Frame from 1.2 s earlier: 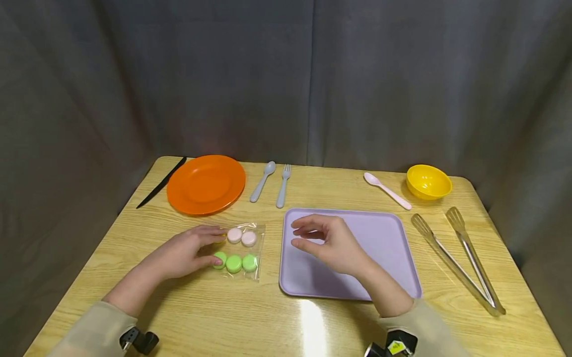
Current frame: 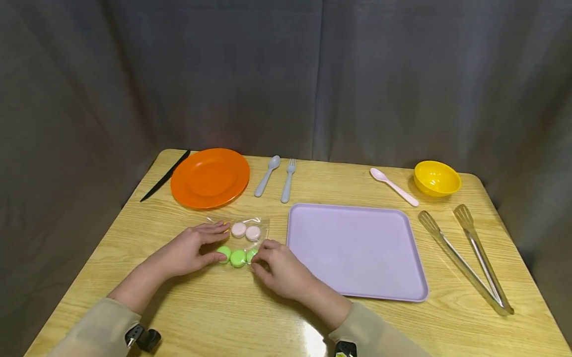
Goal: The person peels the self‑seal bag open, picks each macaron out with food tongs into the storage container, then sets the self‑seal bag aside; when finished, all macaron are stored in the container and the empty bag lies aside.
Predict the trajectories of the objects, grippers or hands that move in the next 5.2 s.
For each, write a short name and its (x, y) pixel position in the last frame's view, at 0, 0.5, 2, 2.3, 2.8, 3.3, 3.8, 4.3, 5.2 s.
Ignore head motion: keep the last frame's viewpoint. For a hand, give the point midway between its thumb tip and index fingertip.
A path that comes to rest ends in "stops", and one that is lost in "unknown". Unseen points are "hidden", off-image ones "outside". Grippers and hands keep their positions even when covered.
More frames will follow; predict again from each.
right hand: (255, 259) (272, 253) (273, 232) (285, 226) (280, 244) (271, 240) (273, 242) (269, 236) (271, 245)

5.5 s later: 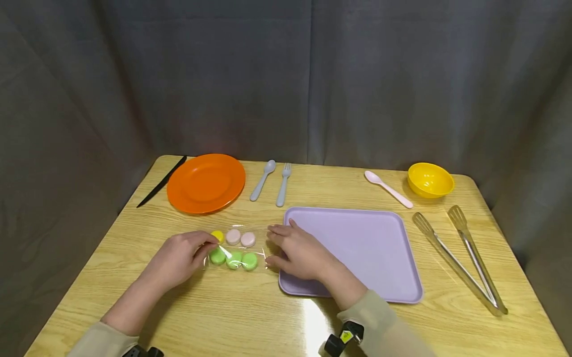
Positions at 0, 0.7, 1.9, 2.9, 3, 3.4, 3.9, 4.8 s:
metal food tongs: (468, 261) (468, 261) (467, 260) (462, 237) (456, 232) (431, 221) (388, 228) (312, 247)
right hand: (270, 244) (341, 226) (463, 256) (456, 243) (453, 240) (434, 233) (389, 235) (320, 249)

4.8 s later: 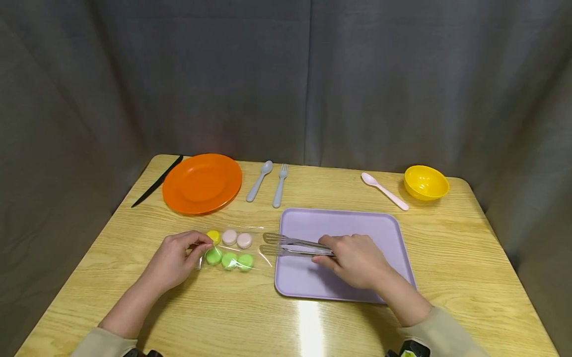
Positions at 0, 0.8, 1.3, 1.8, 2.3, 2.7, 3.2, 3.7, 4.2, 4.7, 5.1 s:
metal food tongs: (308, 248) (288, 245) (284, 244) (303, 243) (340, 233) (351, 234) (341, 234) (322, 247) (296, 248) (289, 256) (289, 256)
pink macaron: (244, 240) (244, 240) (245, 237) (263, 237) (300, 221) (312, 222) stops
right hand: (316, 250) (296, 249) (294, 249) (313, 250) (348, 243) (358, 242) (347, 244) (329, 252) (306, 254) (298, 260) (300, 260)

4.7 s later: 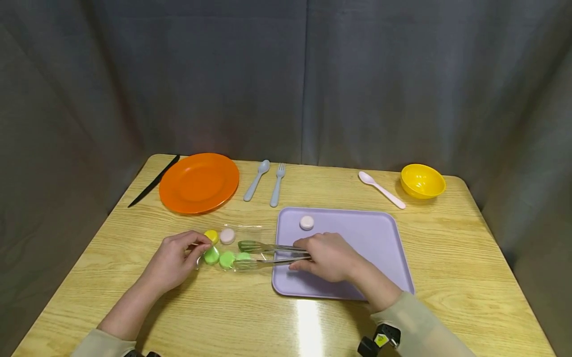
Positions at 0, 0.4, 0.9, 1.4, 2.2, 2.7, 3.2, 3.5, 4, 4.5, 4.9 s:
metal food tongs: (286, 255) (286, 255) (304, 248) (336, 234) (376, 232) (373, 233) (334, 248) (312, 250) (287, 248) (278, 250) (271, 256)
green macaron: (243, 259) (244, 258) (262, 246) (294, 226) (337, 221) stops
right hand: (295, 259) (297, 259) (314, 252) (346, 243) (380, 241) (376, 243) (342, 255) (321, 255) (296, 253) (288, 256) (282, 260)

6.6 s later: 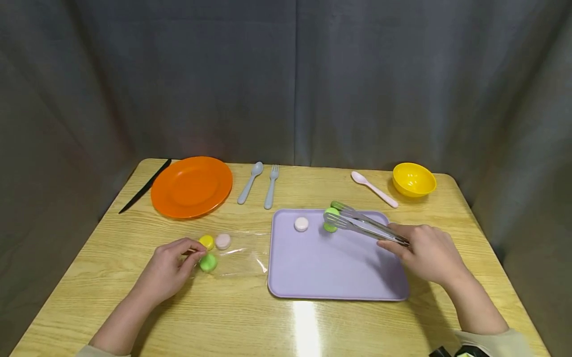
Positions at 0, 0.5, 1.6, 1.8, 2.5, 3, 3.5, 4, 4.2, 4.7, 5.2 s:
metal food tongs: (375, 229) (396, 236) (333, 249) (317, 250) (276, 248) (265, 245) (272, 245) (302, 247) (318, 246) (342, 255) (345, 257)
pink macaron: (223, 241) (223, 241) (223, 241) (223, 241) (223, 241) (222, 241) (228, 241) (259, 239) (274, 235) (300, 242) (301, 247)
green macaron: (333, 214) (356, 221) stops
right hand: (376, 237) (396, 246) (339, 255) (328, 257) (284, 251) (271, 247) (279, 249) (312, 254) (327, 254) (349, 262) (350, 266)

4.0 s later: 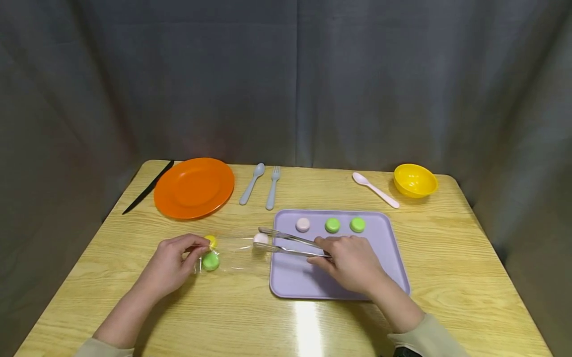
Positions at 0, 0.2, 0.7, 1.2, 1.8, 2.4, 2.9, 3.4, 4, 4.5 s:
metal food tongs: (304, 247) (320, 246) (344, 255) (347, 257) (306, 259) (276, 254) (262, 253) (261, 255) (257, 263) (256, 265)
pink macaron: (261, 239) (276, 235) (302, 242) (303, 247) (303, 247) hidden hidden hidden hidden hidden
right hand: (314, 254) (329, 253) (350, 262) (352, 265) (315, 264) (285, 259) (272, 259) (270, 261) (265, 266) (272, 267)

